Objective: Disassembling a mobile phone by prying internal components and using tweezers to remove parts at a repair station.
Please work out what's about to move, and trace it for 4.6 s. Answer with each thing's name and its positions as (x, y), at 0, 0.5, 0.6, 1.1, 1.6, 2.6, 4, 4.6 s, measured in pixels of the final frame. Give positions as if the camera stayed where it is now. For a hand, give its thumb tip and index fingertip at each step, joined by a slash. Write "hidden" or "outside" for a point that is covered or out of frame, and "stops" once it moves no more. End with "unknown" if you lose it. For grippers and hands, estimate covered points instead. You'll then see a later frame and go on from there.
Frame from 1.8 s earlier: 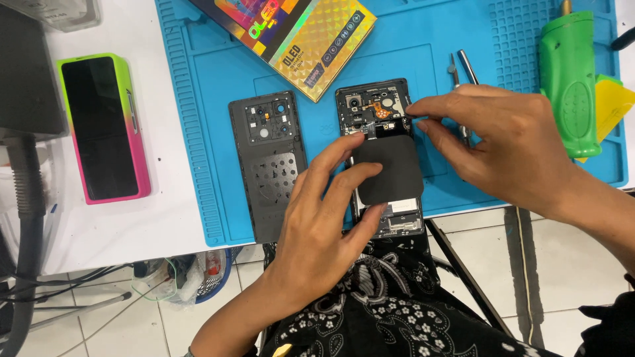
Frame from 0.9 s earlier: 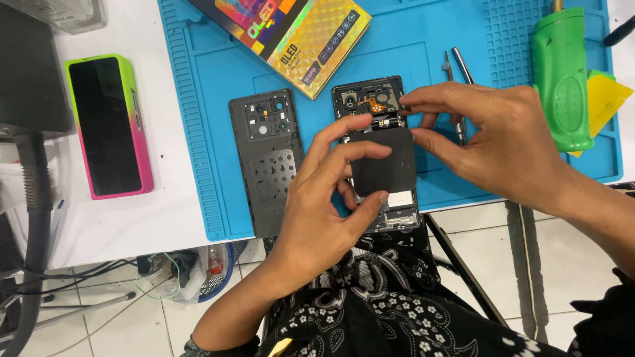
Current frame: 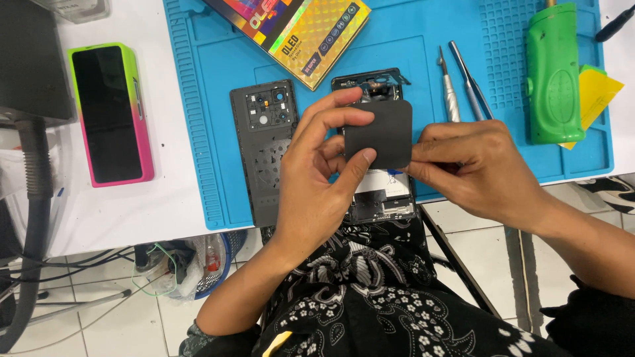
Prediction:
motherboard cover with black square pad: (378, 121) (376, 122) (376, 122) (378, 121) (386, 107) (381, 130) stops
left hand: (372, 148)/(370, 124) (372, 142)/(368, 120) (372, 142)/(369, 119) (367, 141)/(376, 116) (376, 133)/(417, 133) (405, 123)/(394, 135) (420, 137)/(415, 140) (428, 134)/(410, 134)
right hand: (403, 165)/(397, 167) (400, 164)/(405, 169) (400, 165)/(402, 167) (399, 165)/(403, 164) (403, 152)/(409, 158) (400, 153)/(407, 156) (403, 164)/(412, 163) (393, 162)/(407, 166)

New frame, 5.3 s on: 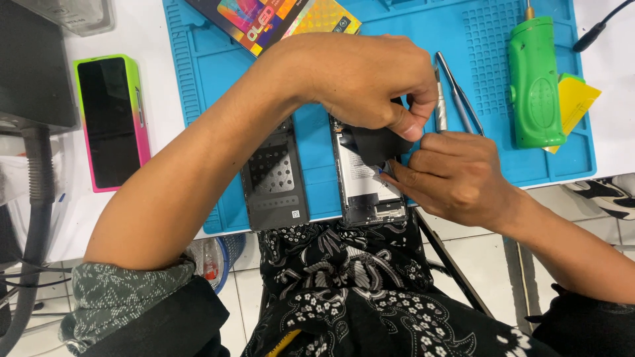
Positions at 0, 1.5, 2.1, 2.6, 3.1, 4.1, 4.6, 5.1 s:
motherboard cover with black square pad: (377, 129) (376, 134) (377, 135) (377, 133) (378, 132) (388, 79) (362, 101) (363, 109)
left hand: (414, 134)/(401, 132) (410, 133)/(393, 129) (418, 141)/(402, 136) (422, 142)/(404, 138) (425, 139)/(407, 138) (432, 38)/(443, 48) (300, 89)/(353, 51) (327, 99)/(361, 61)
right hand: (383, 172)/(394, 168) (372, 174)/(384, 174) (374, 174)/(387, 179) (379, 169)/(392, 181) (377, 176)/(374, 167) (394, 80)/(416, 87) (371, 74)/(384, 73) (370, 81)/(383, 78)

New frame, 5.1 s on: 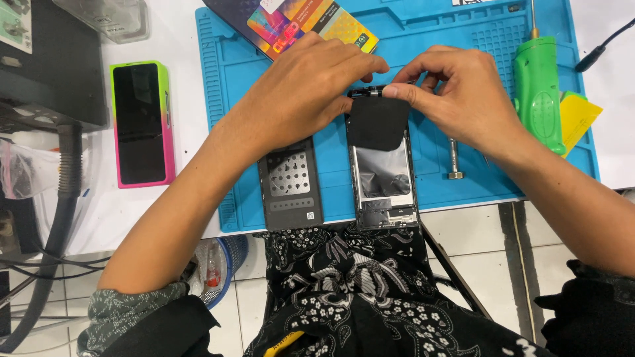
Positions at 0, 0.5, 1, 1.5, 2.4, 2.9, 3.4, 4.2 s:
motherboard cover with black square pad: (378, 117) (392, 67) (386, 43) (383, 42) (359, 30) (280, 27) (195, 36) (228, 113)
left hand: (344, 107)/(379, 72) (380, 72)/(373, 60) (380, 58)/(372, 40) (377, 63)/(375, 34) (354, 34)/(344, 9) (274, 29)/(251, 1) (170, 30)/(152, 3) (205, 135)/(212, 120)
right hand: (385, 91)/(397, 89) (392, 87)/(391, 80) (397, 81)/(407, 85) (402, 92)/(394, 70) (399, 97)/(386, 82) (400, 86)/(390, 75) stops

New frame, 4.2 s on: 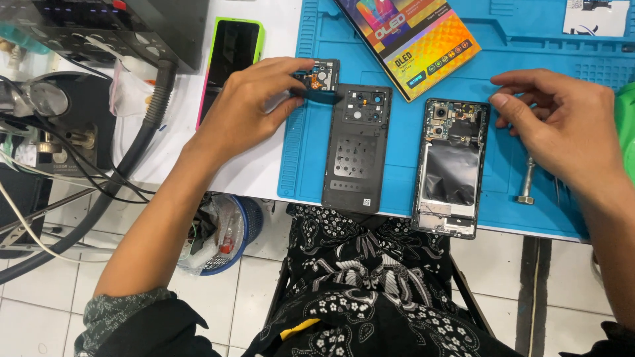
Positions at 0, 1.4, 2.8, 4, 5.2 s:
motherboard cover with black square pad: (316, 85) (307, 99) stops
left hand: (296, 99)/(308, 87) (459, 161)/(461, 162) (445, 188)/(439, 193) (441, 189)/(438, 194) (448, 193)/(442, 194)
right hand: (496, 97)/(493, 84) (538, 149)/(532, 140) (476, 141)/(473, 138) (476, 141)/(474, 138) (506, 142)/(504, 142)

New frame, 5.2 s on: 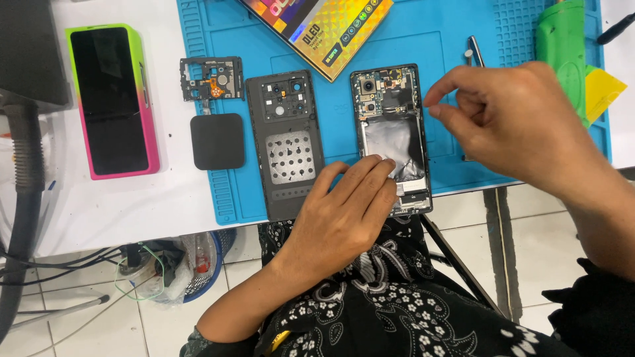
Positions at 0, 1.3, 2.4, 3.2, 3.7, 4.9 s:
left hand: (394, 185)/(388, 187) (389, 184)/(387, 188) (402, 204)/(398, 188) (408, 214)/(408, 193) (411, 228)/(415, 187) (419, 217)/(418, 177)
right hand: (441, 108)/(439, 108) (413, 109)/(411, 109) (431, 95)/(435, 103) (435, 55)/(440, 57) (514, 138)/(502, 129) (438, 181)/(410, 160)

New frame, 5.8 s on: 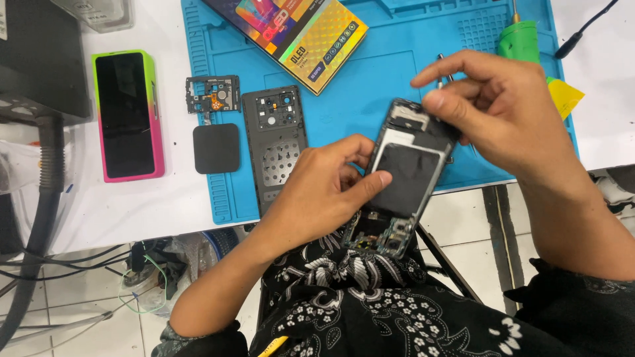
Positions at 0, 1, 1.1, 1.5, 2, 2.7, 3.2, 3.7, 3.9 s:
opened smartphone body: (401, 178) (373, 163) stops
silver precision screwdriver: (443, 109) (445, 114) (450, 113) (451, 81) (420, 59) (402, 55) (401, 50) (406, 58) (404, 55)
left hand: (389, 176)/(377, 173) (366, 159)/(336, 140) (365, 158)/(336, 139) (328, 94)/(345, 70) (328, 102)/(382, 74) (268, 44)/(290, 34) unknown
right hand: (420, 104)/(414, 96) (447, 114)/(466, 121) (455, 117)/(471, 125) (443, 96)/(450, 68) (402, 74)/(403, 71) (375, 69)/(397, 54) (380, 74)/(390, 58) (390, 71)/(405, 67) (390, 77)/(388, 65)

